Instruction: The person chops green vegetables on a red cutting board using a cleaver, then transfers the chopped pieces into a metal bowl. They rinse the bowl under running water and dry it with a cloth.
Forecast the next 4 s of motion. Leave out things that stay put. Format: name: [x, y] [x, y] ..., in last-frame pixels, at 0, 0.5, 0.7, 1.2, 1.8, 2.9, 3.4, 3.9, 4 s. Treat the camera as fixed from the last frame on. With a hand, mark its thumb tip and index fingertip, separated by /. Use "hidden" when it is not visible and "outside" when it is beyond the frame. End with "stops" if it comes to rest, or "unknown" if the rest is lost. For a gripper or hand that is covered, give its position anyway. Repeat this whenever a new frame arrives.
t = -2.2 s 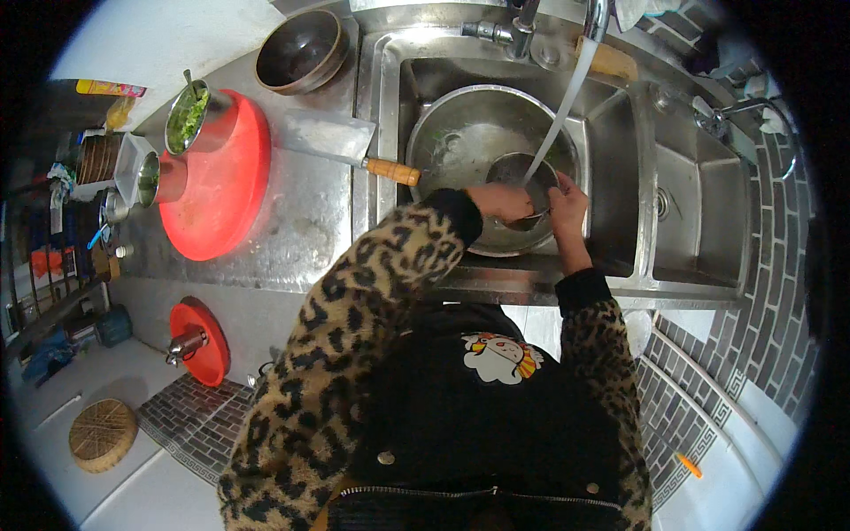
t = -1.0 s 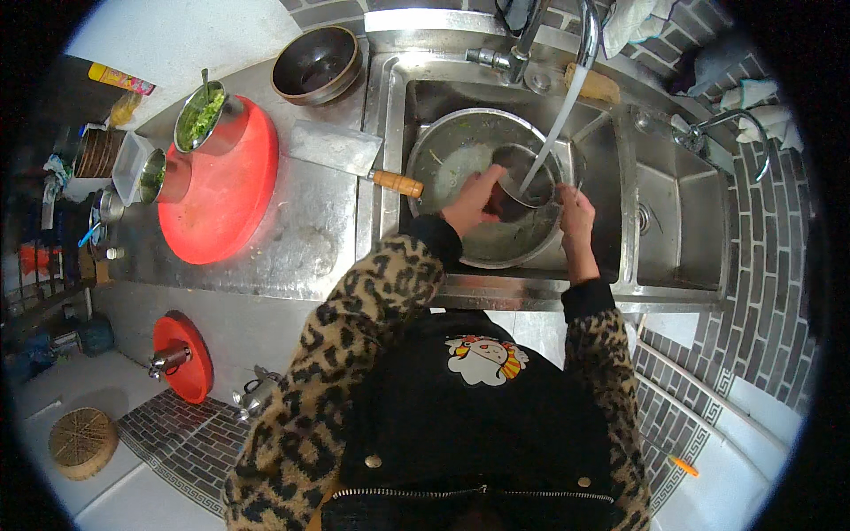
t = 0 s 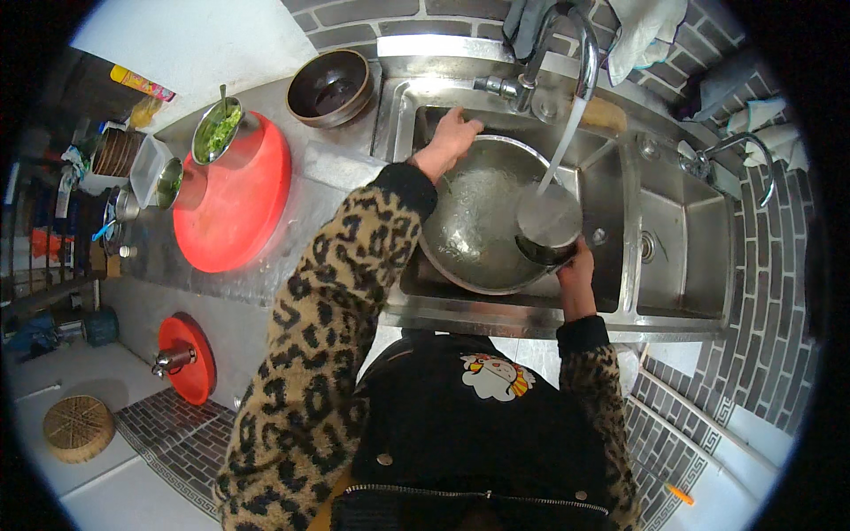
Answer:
small stainless steel bowl: [547, 223] [584, 240] [581, 231] [537, 236] [515, 178] [562, 205] [566, 231] [538, 243] [527, 249]
metal spoon: [595, 239] [571, 250] [558, 255] [518, 272] [519, 270] [547, 258] hidden hidden hidden
left hand: [480, 125]/[461, 110] [508, 108]/[483, 87] [524, 158]/[509, 144] [526, 214]/[526, 226] [484, 195]/[483, 164] [514, 211]/[519, 222] [534, 258]/[543, 269] [485, 223]/[505, 233] [471, 225]/[490, 235]
right hand: [578, 234]/[566, 227] [597, 253]/[588, 246] [605, 245]/[594, 239] [543, 259]/[540, 253] [556, 204]/[530, 211] [574, 199]/[548, 193] [578, 213]/[555, 211] [562, 220]/[550, 221] [571, 210]/[561, 209]

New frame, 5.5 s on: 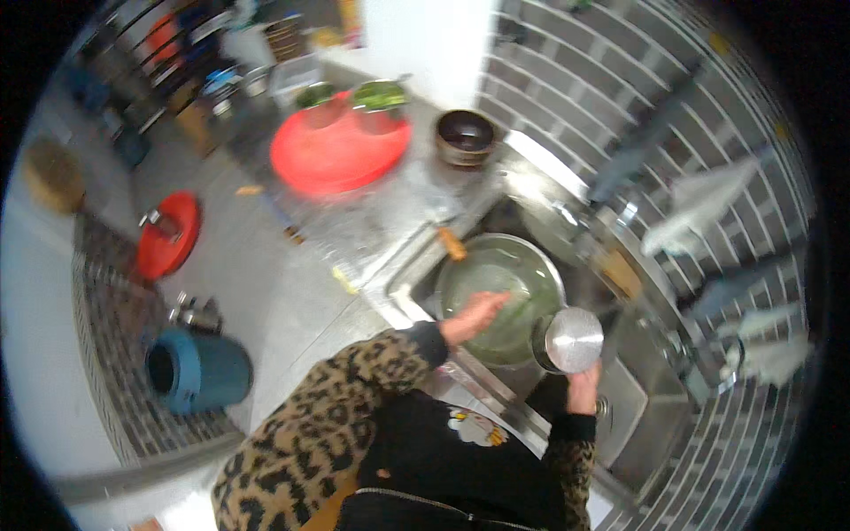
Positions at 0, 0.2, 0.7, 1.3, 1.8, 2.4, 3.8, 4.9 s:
small stainless steel bowl: [567, 340] [564, 338] [510, 317] [383, 231] [182, 256] [152, 218] [110, 174] [164, 106]
metal spoon: hidden [492, 278] [478, 286] [346, 219] [172, 265] [144, 238] [98, 185] [166, 107]
light blue cloth: hidden hidden hidden [216, 84] [216, 84] [216, 84] [216, 84] [183, 81]
left hand: [507, 294]/[496, 307] [501, 303]/[496, 326] [492, 305]/[497, 315] [347, 238]/[364, 242] [173, 275]/[188, 279] [146, 237]/[157, 242] [111, 181]/[100, 187] [161, 112]/[164, 114]
right hand: [591, 338]/[580, 328] [598, 328]/[584, 327] [502, 343]/[512, 344] [508, 273]/[508, 258] [285, 221]/[287, 217] [166, 210]/[172, 218] [204, 101]/[208, 96] [193, 76]/[196, 75]

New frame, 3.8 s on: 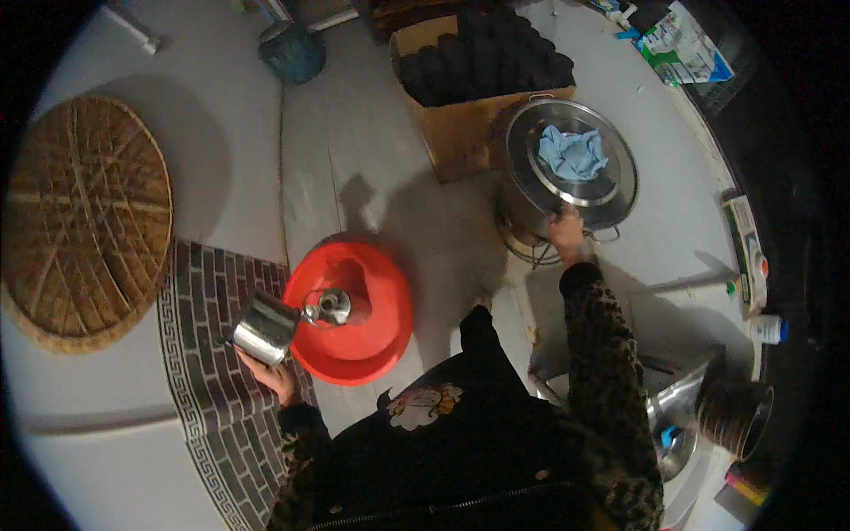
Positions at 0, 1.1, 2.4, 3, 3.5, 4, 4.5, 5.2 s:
small stainless steel bowl: [267, 329] [483, 208] [583, 444] [619, 474] [580, 514] [606, 513] outside outside
metal spoon: [230, 344] [478, 191] [622, 400] [671, 449] [627, 496] [637, 502] outside outside
light blue cloth: [572, 153] [604, 246] [546, 493] [550, 497] [519, 504] outside outside outside
left hand: [271, 348]/[236, 344] [459, 200]/[462, 204] [573, 433]/[582, 430] [628, 459]/[652, 450] [594, 497]/[609, 492] [613, 504]/[616, 499] outside outside
right hand: [555, 214]/[565, 203] [635, 272]/[630, 249] [608, 479]/[610, 450] [582, 508]/[591, 487] [541, 513]/[548, 503] outside outside outside

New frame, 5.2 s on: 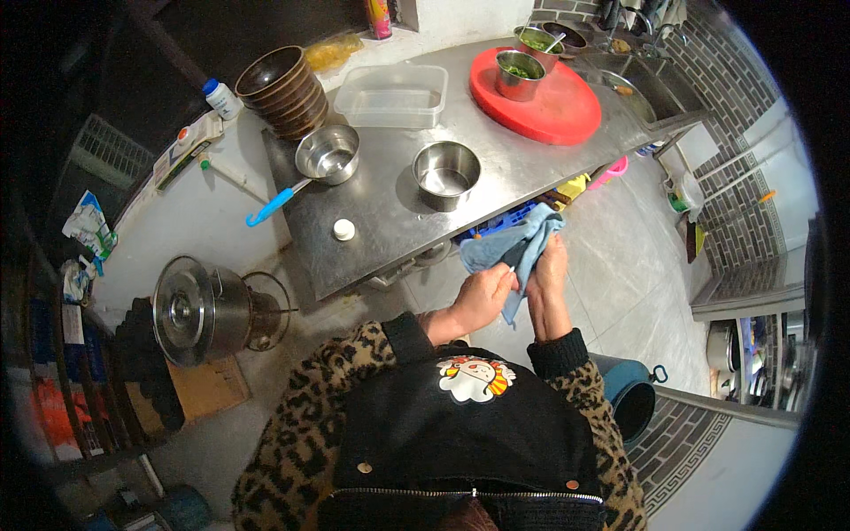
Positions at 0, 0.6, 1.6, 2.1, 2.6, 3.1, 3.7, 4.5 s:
small stainless steel bowl: [446, 175] [446, 175] [451, 179] [484, 200] [476, 247] [485, 213] [471, 217] [494, 253]
metal spoon: [498, 199] [482, 211] [423, 162] [490, 207] [474, 195] [488, 192] [475, 177] [504, 195]
light blue cloth: [515, 250] [493, 252] [533, 216] [503, 210] [487, 208] [491, 240] [489, 222] [502, 206]
left hand: [512, 275]/[509, 283] [489, 220]/[492, 230] [428, 181]/[428, 179] [461, 204]/[464, 173] [452, 217]/[464, 201] [456, 203]/[465, 185] [467, 208]/[459, 180] [479, 220]/[489, 201]
right hand: [548, 226]/[537, 223] [496, 249]/[494, 249] [575, 185]/[556, 175] [468, 200]/[458, 204] [473, 247]/[471, 238] [462, 223]/[454, 229] [471, 255]/[483, 242] [510, 223]/[516, 203]

